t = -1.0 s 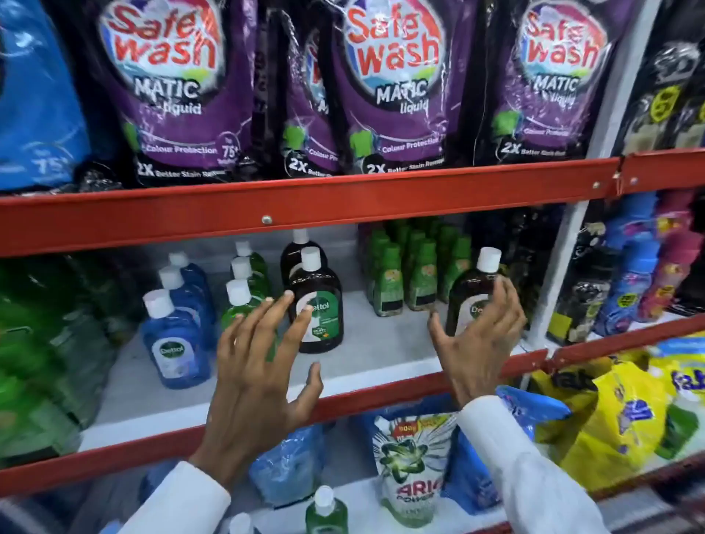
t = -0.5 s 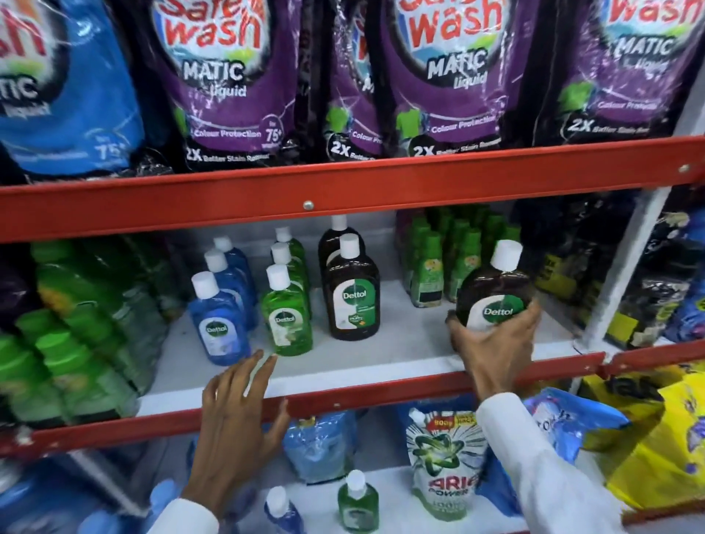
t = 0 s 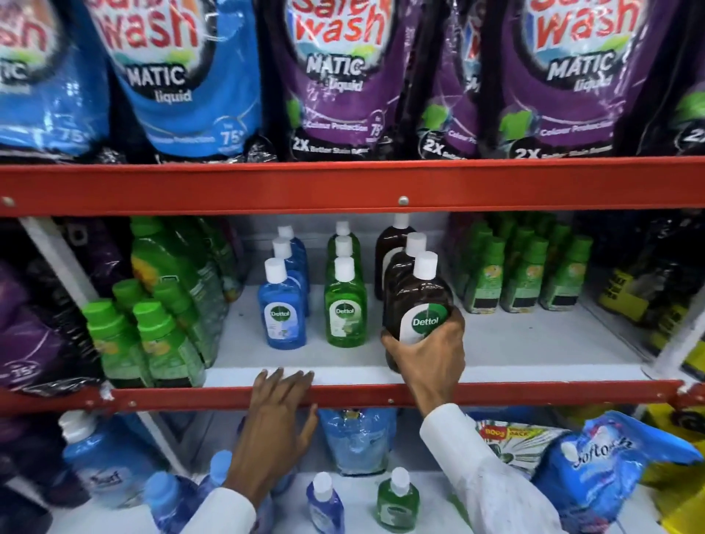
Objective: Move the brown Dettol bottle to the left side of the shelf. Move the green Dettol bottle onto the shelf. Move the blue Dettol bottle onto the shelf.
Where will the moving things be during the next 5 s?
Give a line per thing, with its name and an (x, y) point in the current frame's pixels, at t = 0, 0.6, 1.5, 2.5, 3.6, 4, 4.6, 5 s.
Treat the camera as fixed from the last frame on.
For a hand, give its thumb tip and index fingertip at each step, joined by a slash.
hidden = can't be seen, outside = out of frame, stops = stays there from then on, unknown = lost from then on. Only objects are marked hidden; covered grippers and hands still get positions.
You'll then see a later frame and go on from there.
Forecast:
green Dettol bottle: (398, 502) (398, 502) (352, 344) (330, 327) stops
blue Dettol bottle: (325, 508) (325, 508) (325, 508) (325, 508) (275, 347) (271, 336) (279, 333) (278, 334)
left hand: (312, 412)/(308, 381) (312, 412)/(308, 377) (289, 421)/(293, 376) (269, 424)/(272, 376) (241, 425)/(250, 381) (240, 424)/(251, 378) (266, 368)/(264, 343) (270, 369)/(261, 348)
right hand: (380, 332)/(446, 309) (423, 453)/(432, 425) (349, 346)/(365, 311) (357, 381)/(363, 343) (270, 342)/(290, 315) (270, 333)/(284, 314) (292, 365)/(294, 347) (302, 357)/(298, 354)

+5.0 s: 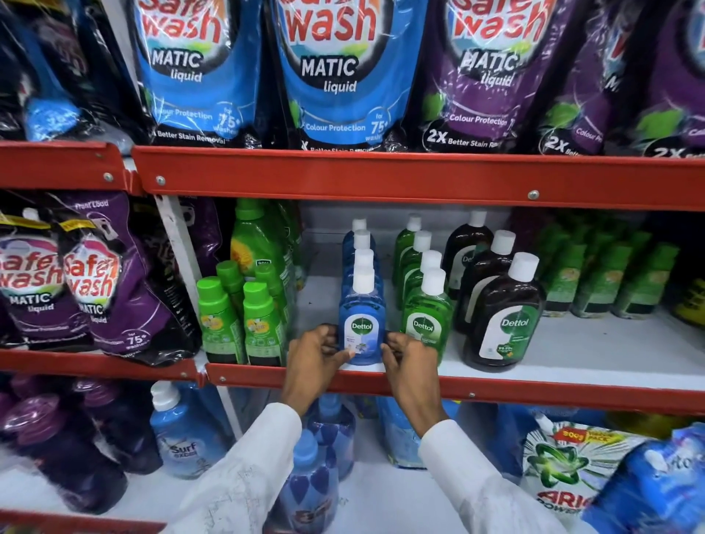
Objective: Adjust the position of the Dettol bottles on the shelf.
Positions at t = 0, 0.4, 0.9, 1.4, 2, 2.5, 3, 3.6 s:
brown Dettol bottle: (507, 318) (507, 318) (507, 318) (507, 318) (507, 318) (507, 318) (507, 318) (539, 319)
left hand: (354, 355)/(344, 335) (348, 349)/(333, 323) (416, 358)/(412, 341) (421, 349)/(412, 341) (420, 352)/(412, 341) (418, 346)/(414, 335) (486, 351)/(478, 346) (493, 349)/(473, 336)
right hand: (385, 345)/(381, 342) (405, 355)/(401, 339) (445, 348)/(453, 334) (450, 346)/(453, 332) (452, 345)/(451, 331) (501, 362)/(504, 348) (526, 350)/(521, 331) (537, 350)/(538, 328)

